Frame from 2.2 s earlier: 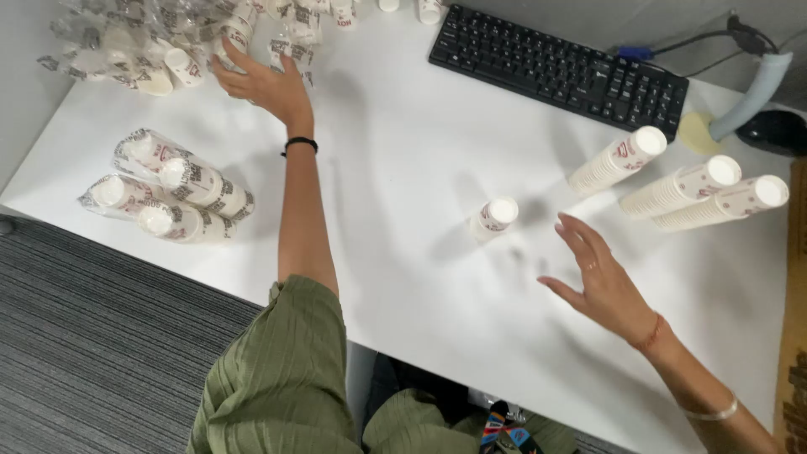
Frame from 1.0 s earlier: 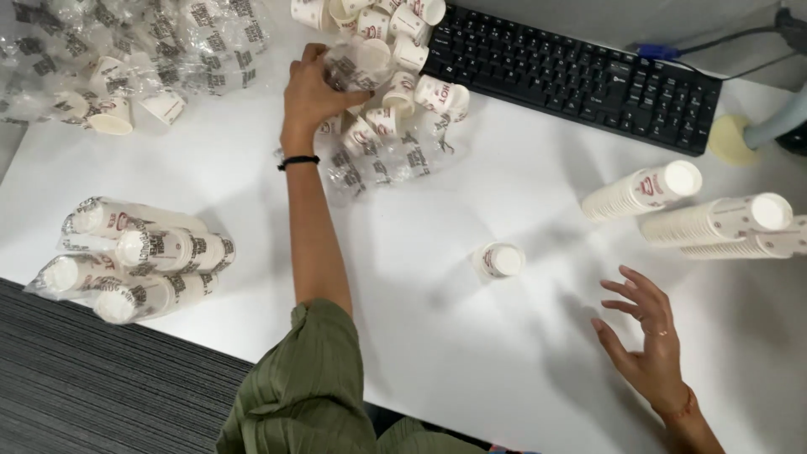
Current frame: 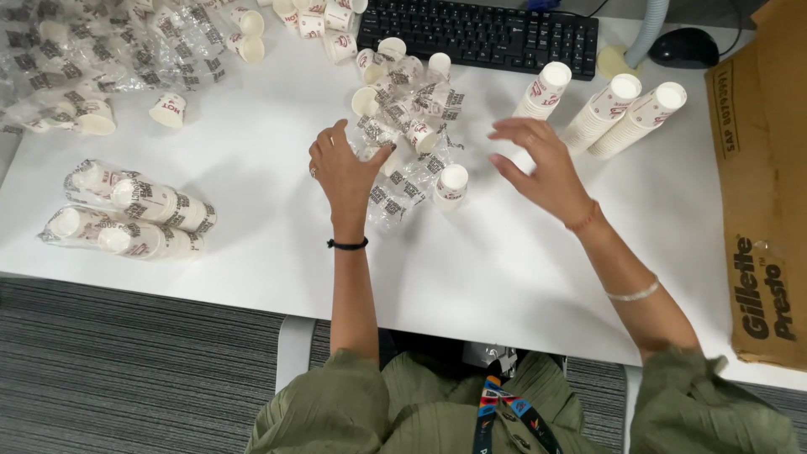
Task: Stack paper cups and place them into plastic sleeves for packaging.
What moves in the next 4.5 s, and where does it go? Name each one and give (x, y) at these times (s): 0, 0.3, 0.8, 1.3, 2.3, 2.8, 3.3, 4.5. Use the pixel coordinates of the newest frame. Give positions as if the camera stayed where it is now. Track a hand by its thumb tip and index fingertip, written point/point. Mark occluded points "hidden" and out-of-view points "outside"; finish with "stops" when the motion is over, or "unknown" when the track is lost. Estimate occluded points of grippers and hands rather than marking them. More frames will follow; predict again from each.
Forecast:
clear printed plastic sleeve: (385, 126) (381, 118) (319, 106) (322, 142) stops
white paper cup with red print: (422, 135) (414, 125) (474, 115) (457, 170) hidden hidden hidden hidden
white paper cup with red print: hidden hidden (371, 152) (379, 146) (455, 156) (463, 178) hidden hidden
white paper cup with red print: hidden hidden (367, 123) (367, 123) (367, 123) (374, 121) (452, 156) (468, 173)
left hand: (389, 150)/(345, 127) (380, 141)/(354, 121) (336, 126)/(292, 110) (396, 171)/(386, 131) (436, 182)/(437, 167) (384, 152)/(380, 128) (434, 170)/(417, 161) (459, 195)/(449, 139)
right hand: (491, 160)/(493, 138) (407, 135)/(426, 121) (472, 132)/(475, 103) (467, 185)/(475, 169) (456, 177)/(472, 160) (463, 193)/(469, 179) (457, 175)/(463, 144) (521, 170)/(478, 134)

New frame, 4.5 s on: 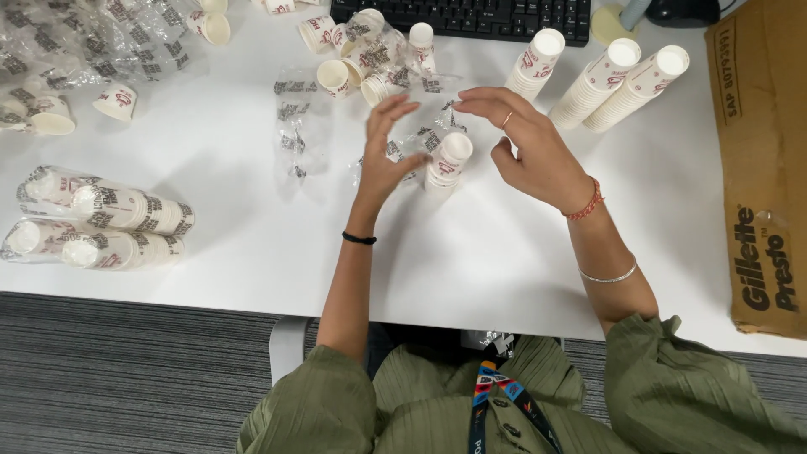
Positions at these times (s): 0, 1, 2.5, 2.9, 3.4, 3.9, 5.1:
white paper cup with red print: (377, 88) (405, 116) hidden hidden hidden hidden hidden
white paper cup with red print: hidden hidden (420, 131) (467, 119) (444, 151) hidden hidden
white paper cup with red print: hidden hidden (397, 127) (402, 124) (412, 133) (447, 146) hidden
white paper cup with red print: (334, 77) (334, 77) (334, 77) (334, 77) (334, 77) (334, 77) (460, 120)
left hand: (443, 176)/(429, 116) (374, 130)/(355, 131) (395, 147)/(364, 156) (393, 145)/(365, 148) (401, 159)/(395, 115) (433, 174)/(430, 134) (438, 138)/(435, 104)
right hand: (507, 146)/(459, 110) (427, 156)/(444, 83) (440, 169)/(448, 117) (465, 140)/(491, 105) (458, 147)/(461, 122) (434, 168)/(447, 118) (447, 146)/(486, 77)

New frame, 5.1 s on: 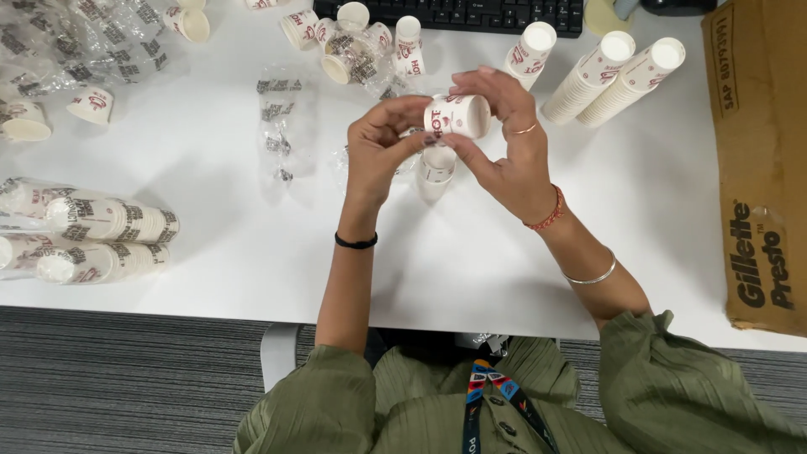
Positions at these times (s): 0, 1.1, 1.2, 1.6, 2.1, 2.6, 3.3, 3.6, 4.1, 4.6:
short stack of paper cups: (435, 175) (435, 175) (435, 175) (435, 175) (435, 175) (435, 175) (435, 175) (435, 175) (422, 165) (442, 216)
clear printed plastic sleeve: (403, 166) (403, 166) (403, 166) (403, 166) (376, 158) (354, 124) (321, 224) (372, 167) (419, 143) (454, 250)
white paper cup with red print: (338, 67) (420, 103) (425, 113) (445, 130) (433, 151) (434, 157) hidden hidden hidden hidden
white paper cup with red print: hidden hidden hidden (340, 90) (373, 114) stops
left hand: (433, 135)/(428, 100) (397, 124)/(364, 130) (405, 133)/(370, 137) (352, 111)/(342, 121) (351, 156)/(322, 142) (307, 120)/(298, 89) (410, 165)/(394, 141) (395, 158)/(395, 139) (394, 170)/(392, 155) (391, 157)/(396, 134)
right hand: (442, 144)/(482, 72) (433, 142)/(454, 84) (439, 135)/(460, 85) (458, 143)/(472, 121) (430, 173)/(429, 151) (488, 104)/(492, 95) (450, 165)/(448, 119) (458, 137)/(464, 110) (447, 161)/(445, 145) (449, 148)/(448, 150)

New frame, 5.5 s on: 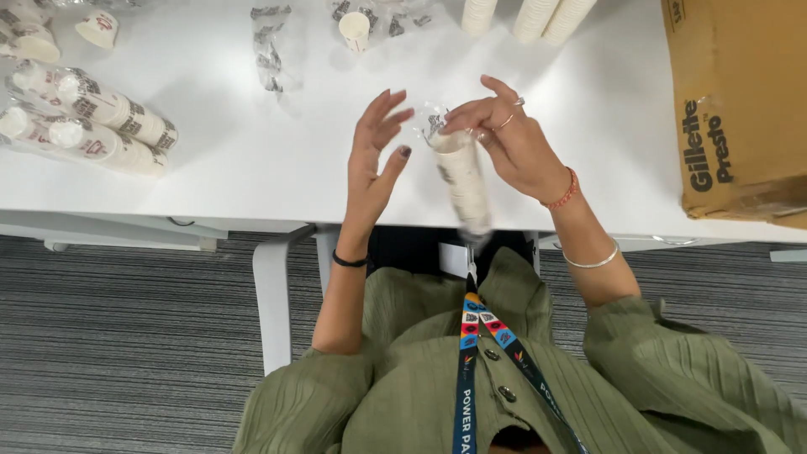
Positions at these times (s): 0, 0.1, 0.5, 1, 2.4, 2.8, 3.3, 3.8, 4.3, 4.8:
short stack of paper cups: (462, 180) (498, 168) (439, 200) (445, 232) (176, 140) (147, 115) (153, 110) stops
clear printed plastic sleeve: (463, 185) (500, 172) (442, 200) (448, 231) (178, 136) (148, 115) (153, 110) stops
clear printed plastic sleeve: (271, 48) (271, 48) (271, 48) (271, 48) (271, 48) (271, 48) (271, 48) (414, 119) (417, 144) (444, 186)
left hand: (415, 151)/(402, 102) (428, 185)/(405, 124) (461, 213)/(424, 140) (467, 217)/(448, 179) (221, 137)/(167, 135) (201, 127)/(141, 131) (307, 76)/(295, 61) (385, 161)/(389, 153) (381, 174)/(391, 143) (421, 145)/(430, 144)
right hand: (473, 129)/(468, 128) (484, 119)/(483, 119) (457, 148)/(459, 148) (470, 193)/(464, 179) (374, 185)/(364, 141) (386, 175)/(383, 164) (392, 177)/(388, 169) (435, 102)/(458, 64) (458, 113)/(471, 108) (425, 138)/(410, 126)

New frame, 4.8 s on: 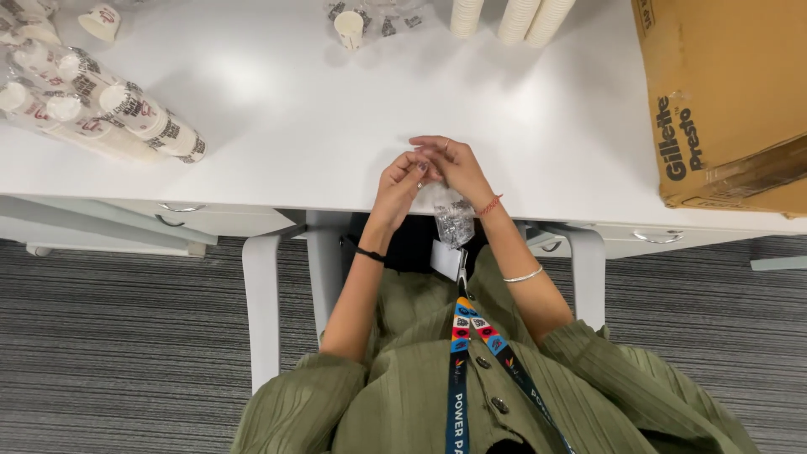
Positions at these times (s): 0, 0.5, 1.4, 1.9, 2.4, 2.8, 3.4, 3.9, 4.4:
tall stack of paper cups: (467, 18) (467, 18) (467, 18) (467, 18) outside (451, 86) (452, 93) (452, 93) (462, 112)
clear printed plastic sleeve: (450, 208) (412, 208) (443, 195) (423, 122) (428, 115) (403, 144) (463, 100) (486, 49) (464, 107)
left hand: (424, 163)/(434, 162) (421, 161)/(418, 149) (430, 165)/(423, 142) (405, 150)/(408, 141) (397, 152)/(406, 147) (390, 156)/(400, 137) (440, 83)/(449, 75) (425, 76)/(429, 84) (429, 102)/(429, 107)
right hand: (428, 155)/(413, 143) (434, 165)/(430, 160) (437, 159)/(437, 143) (467, 55)/(516, 6) (462, 42)/(489, 16) (439, 131)/(453, 91) (487, 74)/(479, 78) (468, 90)/(463, 90) (475, 94)/(474, 91)

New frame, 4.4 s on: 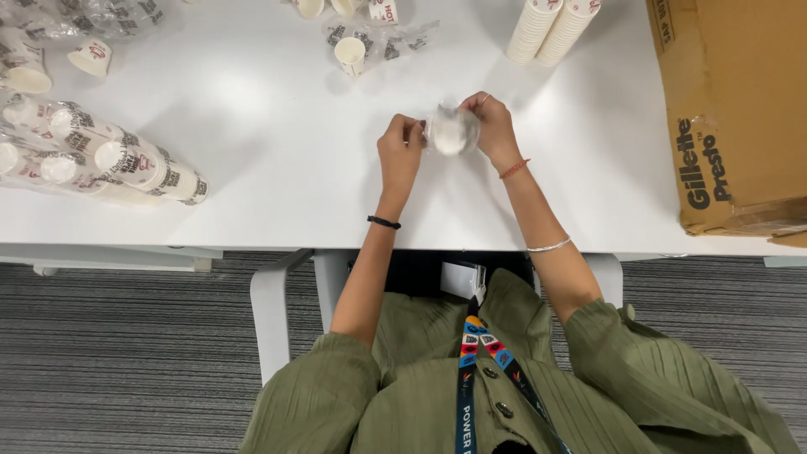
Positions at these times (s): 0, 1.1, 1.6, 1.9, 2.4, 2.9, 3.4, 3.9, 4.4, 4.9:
tall stack of paper cups: (449, 134) (446, 166) (446, 185) (438, 178) (432, 167) (256, 194) (140, 202) (126, 185) stops
clear printed plastic sleeve: (450, 129) (445, 167) (446, 186) (437, 179) (434, 167) (256, 194) (140, 202) (126, 185) stops
clear printed plastic sleeve: (388, 45) (388, 45) (388, 45) (388, 45) (388, 45) (388, 45) (388, 45) (388, 45) (388, 45) (427, 20)
left hand: (416, 124)/(416, 129) (453, 178)/(429, 125) (458, 200)/(446, 175) (444, 188)/(423, 178) (406, 175)/(372, 150) (291, 207)/(240, 193) (190, 197)/(125, 206) (226, 188)/(132, 235) (408, 159)/(402, 145) (379, 154)/(384, 151)
right hand: (462, 114)/(461, 111) (487, 148)/(495, 131) (474, 189)/(459, 161) (494, 162)/(480, 130) (448, 177)/(477, 127) (413, 191)/(424, 135) (435, 176)/(443, 132) (460, 171)/(460, 145) (428, 92)/(425, 77) (456, 40)/(454, 36)

